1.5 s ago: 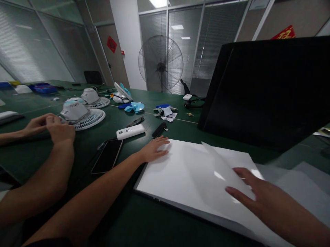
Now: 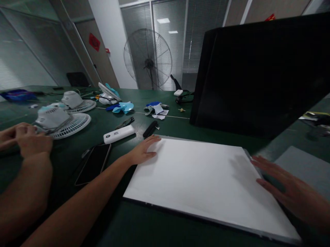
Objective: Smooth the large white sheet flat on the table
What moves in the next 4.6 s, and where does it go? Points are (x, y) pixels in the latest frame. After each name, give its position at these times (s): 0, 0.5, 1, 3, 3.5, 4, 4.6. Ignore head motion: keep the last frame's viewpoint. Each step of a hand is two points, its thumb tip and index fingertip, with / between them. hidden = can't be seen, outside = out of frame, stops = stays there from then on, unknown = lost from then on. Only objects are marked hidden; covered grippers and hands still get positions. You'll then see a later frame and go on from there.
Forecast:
translucent white plastic sheet: (201, 180) (200, 182) (193, 180) (197, 183) (197, 183) (197, 183) hidden
translucent white plastic sheet: (307, 172) (307, 172) (307, 172) (307, 172) hidden hidden (201, 188)
left hand: (157, 154)/(161, 140) (158, 156)/(160, 148) (159, 156)/(160, 140) (155, 149)/(157, 143) (155, 149)/(157, 143) (155, 149)/(157, 140) (157, 150)/(158, 140)

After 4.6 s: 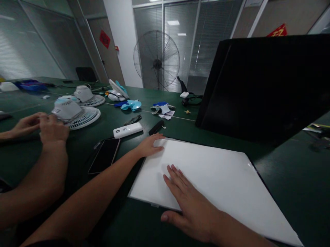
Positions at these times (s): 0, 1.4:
right hand: (161, 219)/(163, 177) (180, 206)/(172, 185)

